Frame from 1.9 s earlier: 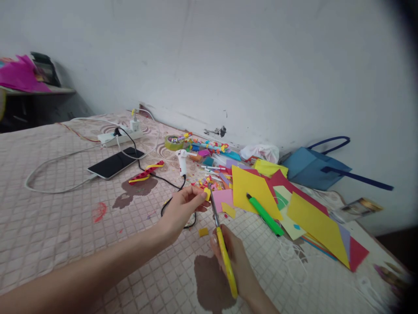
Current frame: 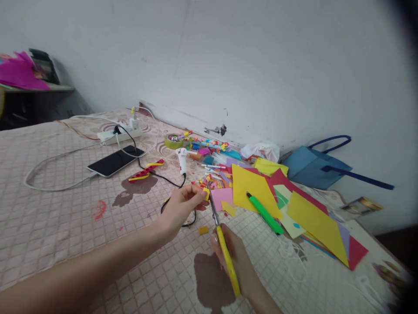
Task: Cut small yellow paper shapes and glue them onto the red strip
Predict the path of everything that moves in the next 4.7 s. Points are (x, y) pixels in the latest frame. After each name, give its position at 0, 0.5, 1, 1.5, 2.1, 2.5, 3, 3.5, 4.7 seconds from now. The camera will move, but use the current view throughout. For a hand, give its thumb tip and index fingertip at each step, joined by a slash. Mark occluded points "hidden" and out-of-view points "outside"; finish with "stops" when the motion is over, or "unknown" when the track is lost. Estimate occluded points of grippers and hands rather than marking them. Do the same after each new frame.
yellow-handled scissors: (222, 239) (222, 239) (222, 238) (222, 238) (224, 236) (224, 237) (223, 237) (224, 234) (241, 219)
small yellow paper piece: (206, 194) (207, 194) (207, 193) (205, 191) (205, 191) (205, 192) (205, 191) (205, 192) (217, 233)
left hand: (209, 191)/(206, 198) (209, 191)/(206, 198) (208, 191)/(204, 196) (207, 189)/(204, 195) (206, 189)/(202, 193) (207, 190)/(202, 194) (207, 190)/(201, 194) (208, 191)/(202, 195) (221, 227)/(220, 233)
right hand: (209, 235)/(217, 246) (208, 239)/(217, 245) (207, 237)/(216, 244) (208, 236)/(217, 245) (213, 234)/(215, 247) (211, 237)/(218, 247) (210, 237)/(219, 247) (213, 233)/(219, 246) (223, 227)/(228, 226)

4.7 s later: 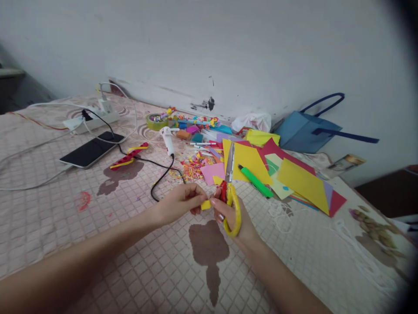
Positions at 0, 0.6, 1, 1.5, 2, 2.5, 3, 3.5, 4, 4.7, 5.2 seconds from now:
yellow-handled scissors: (229, 189) (227, 189) (223, 191) (215, 200) (212, 208) (212, 208) (215, 201) (223, 189) (228, 190) (228, 190) (213, 205)
small yellow paper piece: (206, 205) (202, 196) (203, 197) (197, 181) (189, 171) (188, 170) (193, 176) (205, 210) (203, 199) (202, 192) (190, 169)
left hand: (209, 199)/(208, 205) (207, 197)/(204, 197) (208, 200)/(202, 202) (200, 180)/(195, 185) (191, 169)/(188, 176) (191, 168)/(188, 175) (196, 175)/(190, 180) (207, 210)/(207, 201) (208, 195)/(202, 200) (206, 192)/(200, 198) (192, 170)/(189, 176)
right hand: (211, 199)/(217, 198) (209, 199)/(213, 199) (206, 203)/(211, 201) (204, 203)/(212, 211) (202, 209)/(209, 216) (202, 211)/(210, 216) (205, 203)/(211, 213) (206, 202)/(213, 201) (210, 197)/(215, 198) (211, 196)/(216, 197) (202, 207)/(211, 217)

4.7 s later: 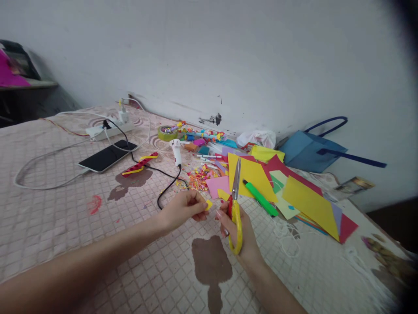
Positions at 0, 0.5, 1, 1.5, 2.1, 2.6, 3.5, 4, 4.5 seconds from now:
yellow-handled scissors: (234, 205) (218, 219) stops
small yellow paper piece: (208, 205) (199, 182) stops
left hand: (213, 205)/(206, 211) (201, 183)/(197, 188) (200, 181)/(197, 187) (200, 181)/(197, 188) (200, 181)/(197, 188) (200, 181)/(198, 188) (198, 179)/(196, 183) stops
right hand: (217, 209)/(222, 211) (208, 220)/(215, 231) (206, 223)/(214, 232) (207, 228)/(214, 233) (206, 223)/(214, 232) (206, 223)/(214, 232) (207, 223)/(215, 232) (207, 221)/(212, 233) (208, 220)/(211, 233)

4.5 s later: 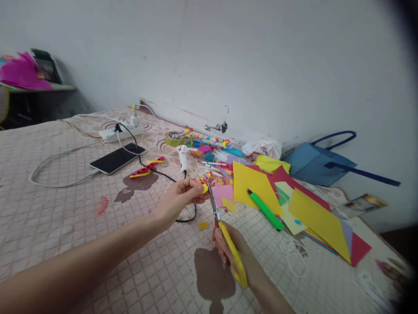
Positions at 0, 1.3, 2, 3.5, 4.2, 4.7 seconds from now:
yellow-handled scissors: (223, 231) (225, 226) (240, 215) (226, 233) stops
small yellow paper piece: (204, 188) (207, 192) (219, 222) (206, 192) stops
left hand: (205, 187)/(203, 191) (208, 191)/(203, 195) (223, 222)/(216, 225) (208, 192)/(203, 195) stops
right hand: (213, 229)/(215, 243) (215, 227)/(218, 239) (220, 224)/(226, 224) (214, 231)/(222, 242) stops

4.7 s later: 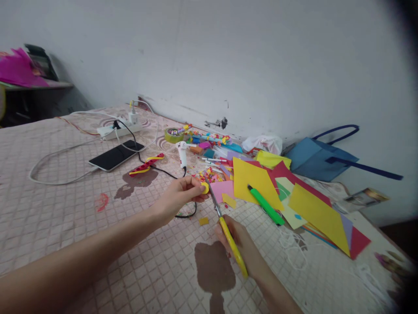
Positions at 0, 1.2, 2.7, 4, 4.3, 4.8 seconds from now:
yellow-handled scissors: (225, 228) (226, 227) (235, 211) (234, 215) (226, 223) (223, 226)
small yellow paper piece: (205, 188) (205, 187) (215, 222) (210, 199) (206, 188) (204, 185)
left hand: (208, 187)/(203, 191) (208, 186)/(202, 191) (219, 218)/(213, 222) (213, 200)/(207, 203) (208, 189)/(203, 193) (207, 185)/(203, 190)
right hand: (215, 226)/(222, 237) (211, 228)/(222, 236) (218, 222)/(223, 219) (223, 216)/(222, 223) (215, 223)/(218, 234) (212, 229)/(218, 236)

